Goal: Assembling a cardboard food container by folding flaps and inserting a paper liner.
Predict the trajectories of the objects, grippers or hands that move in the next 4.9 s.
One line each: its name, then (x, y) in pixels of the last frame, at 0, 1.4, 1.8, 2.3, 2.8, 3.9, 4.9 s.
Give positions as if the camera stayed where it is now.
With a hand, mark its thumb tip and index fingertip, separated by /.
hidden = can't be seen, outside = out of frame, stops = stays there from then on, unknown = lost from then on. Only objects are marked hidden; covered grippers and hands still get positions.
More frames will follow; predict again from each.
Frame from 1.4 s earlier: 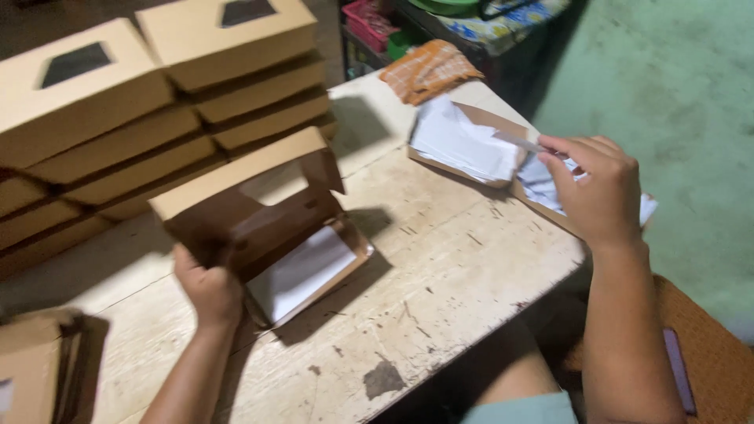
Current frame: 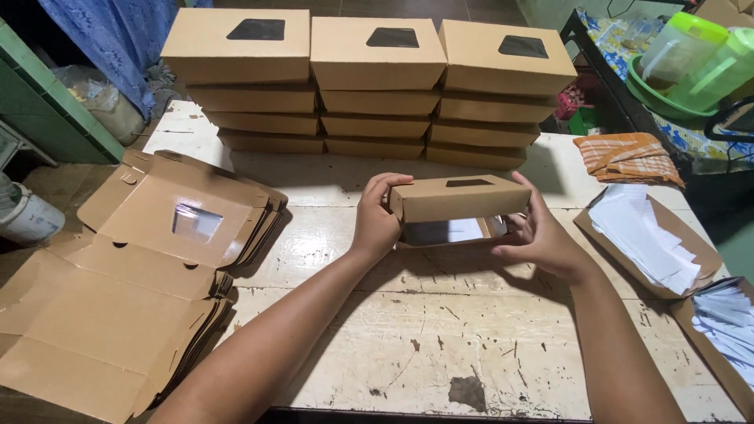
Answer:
brown cardboard food box with window: (457, 210) (480, 211) (486, 211) (491, 218) (494, 222) (490, 218) (471, 220)
left hand: (420, 205)/(408, 181) (434, 245)/(430, 172) (436, 232)/(427, 171) (429, 238)/(436, 180) (423, 245)/(444, 189) (424, 239)/(442, 188) (425, 211)/(417, 176)
right hand: (502, 256)/(518, 177) (475, 252)/(475, 203) (478, 247)/(484, 193) (467, 258)/(469, 207) (443, 257)/(454, 203) (439, 246)/(456, 207) (512, 195)/(521, 172)

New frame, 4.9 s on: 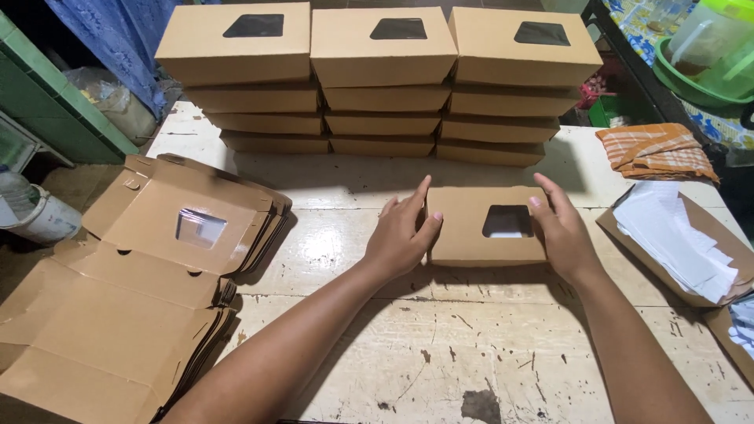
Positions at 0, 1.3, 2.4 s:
brown cardboard food box with window: (487, 225) (484, 265) (633, 138)
left hand: (436, 216)/(428, 179) (425, 220)/(443, 211) (438, 220)/(454, 227)
right hand: (531, 198)/(540, 172) (466, 316)/(454, 232) (632, 172)/(627, 101)

